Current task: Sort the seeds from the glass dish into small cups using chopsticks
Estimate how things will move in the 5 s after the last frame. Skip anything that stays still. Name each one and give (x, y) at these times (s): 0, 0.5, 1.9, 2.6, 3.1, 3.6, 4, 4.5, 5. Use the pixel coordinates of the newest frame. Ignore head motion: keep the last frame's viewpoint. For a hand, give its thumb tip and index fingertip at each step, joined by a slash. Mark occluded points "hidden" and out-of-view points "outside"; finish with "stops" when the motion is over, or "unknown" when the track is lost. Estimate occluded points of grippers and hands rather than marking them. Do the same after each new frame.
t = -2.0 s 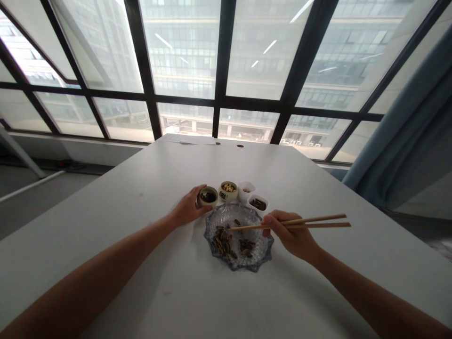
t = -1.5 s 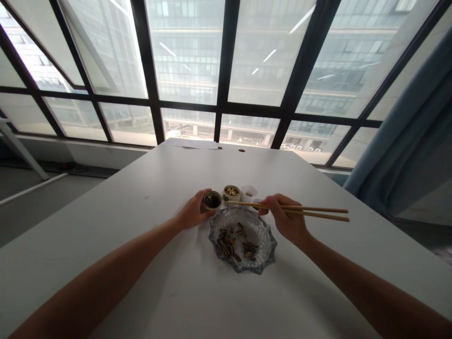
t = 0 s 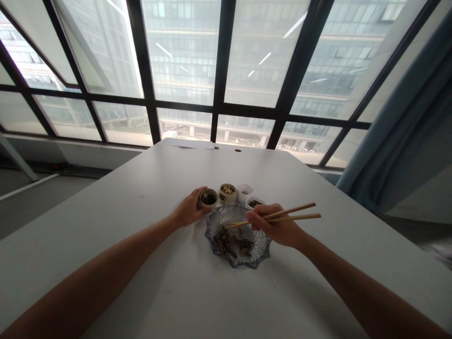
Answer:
pair of wooden chopsticks: (274, 218) (276, 201) (277, 218) (267, 223) (269, 207) (302, 194) (282, 216) (274, 221) (278, 222)
right hand: (247, 213)/(255, 230) (264, 190)/(260, 203) (252, 210)/(257, 234) (241, 217)/(249, 233) (259, 192)/(256, 210) (279, 184)/(283, 202) (261, 213)/(273, 232) (249, 220)/(258, 236) (251, 217)/(261, 236)

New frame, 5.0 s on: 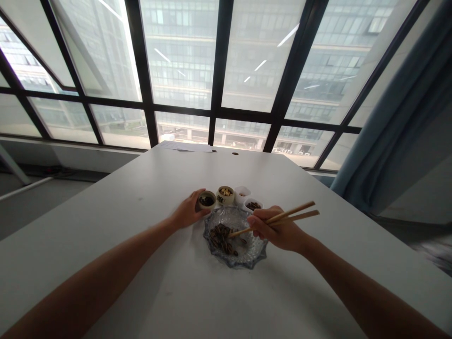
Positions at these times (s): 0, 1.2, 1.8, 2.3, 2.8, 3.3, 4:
pair of wooden chopsticks: (274, 222) (266, 209) (298, 196) (305, 194) (279, 215) (287, 197) (288, 204)
right hand: (249, 217)/(259, 236) (258, 194)/(253, 212) (275, 186)/(279, 203) (278, 184)/(275, 204) (257, 215)/(268, 230) (276, 180)/(273, 200) (267, 197)/(272, 218)

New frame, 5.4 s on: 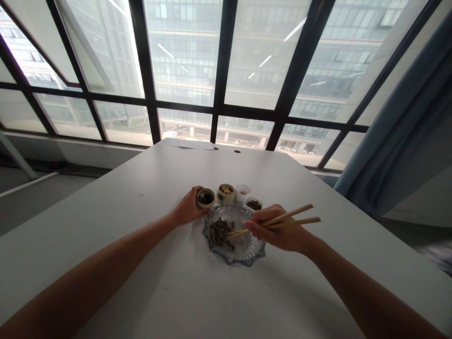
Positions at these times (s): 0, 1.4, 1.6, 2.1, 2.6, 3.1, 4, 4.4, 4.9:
pair of wooden chopsticks: (273, 224) (276, 200) (267, 212) (268, 197) (264, 209) (265, 208) (267, 198) (265, 202) (266, 204)
right hand: (246, 225)/(258, 239) (265, 187)/(262, 201) (249, 197)/(245, 207) (250, 185)/(245, 201) (243, 206)/(252, 220) (244, 203)/(252, 219) (256, 186)/(257, 202) (246, 197)/(252, 212) (248, 199)/(253, 214)

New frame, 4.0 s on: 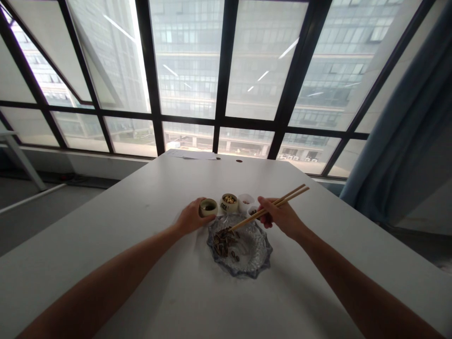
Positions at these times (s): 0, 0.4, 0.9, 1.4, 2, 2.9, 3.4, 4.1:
pair of wooden chopsticks: (269, 208) (267, 212) (268, 214) (287, 198) (289, 201) (274, 206) (293, 197) (264, 219)
right hand: (257, 196)/(260, 212) (249, 208)/(256, 222) (250, 209)/(257, 225) (274, 185)/(274, 202) (271, 191)/(273, 212) (267, 189)/(267, 206) (276, 186)/(278, 204) (246, 215)/(252, 229)

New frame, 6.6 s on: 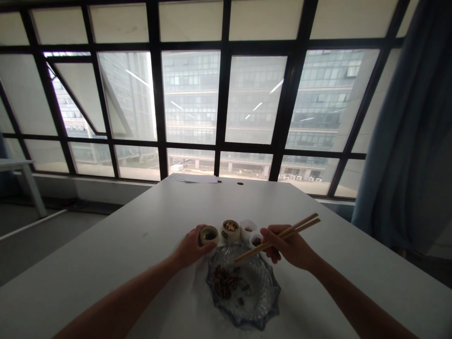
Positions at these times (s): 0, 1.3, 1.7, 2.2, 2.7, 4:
pair of wooden chopsticks: (277, 238) (279, 240) (279, 242) (275, 251) (273, 239) (276, 258)
cream ceramic cup with dark green seeds: (208, 236) (199, 228) (204, 235) (206, 236) stops
left hand: (214, 243)/(210, 229) (203, 228)/(199, 219) (210, 231)/(205, 226) (213, 239)/(205, 227) (214, 239)/(207, 225) (216, 244)/(209, 226)
right hand: (259, 228)/(264, 246) (264, 228)/(265, 247) (258, 233)/(264, 251) (251, 252)/(263, 267) (254, 231)/(259, 246) (250, 267)/(265, 283)

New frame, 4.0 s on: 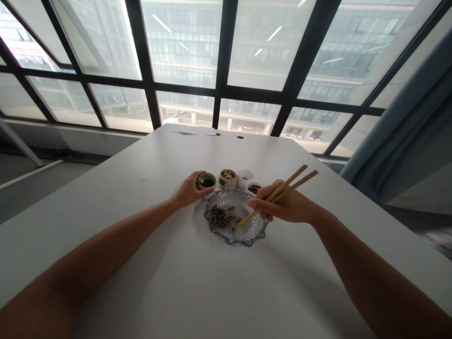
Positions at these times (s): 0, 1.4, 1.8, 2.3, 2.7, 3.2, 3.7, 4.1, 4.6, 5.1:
pair of wooden chopsticks: (274, 198) (278, 191) (272, 195) (276, 187) (271, 190) (276, 176) (240, 177) (248, 186) (263, 190) (268, 191)
left hand: (213, 189)/(207, 173) (213, 189)/(208, 174) (213, 189)/(208, 174) (212, 189)/(207, 174) (213, 189)/(207, 174) (213, 190)/(208, 173) (213, 189)/(208, 173) (213, 188)/(207, 173) (211, 186)/(204, 170) (215, 196)/(200, 202)
right hand: (247, 204)/(259, 217) (251, 191)/(261, 206) (246, 195)/(261, 210) (254, 182)/(261, 198) (248, 189)/(259, 203) (272, 159)/(265, 178) (221, 169)/(228, 183) (225, 179)/(230, 190) (242, 180)/(245, 198) (245, 185)/(247, 202)

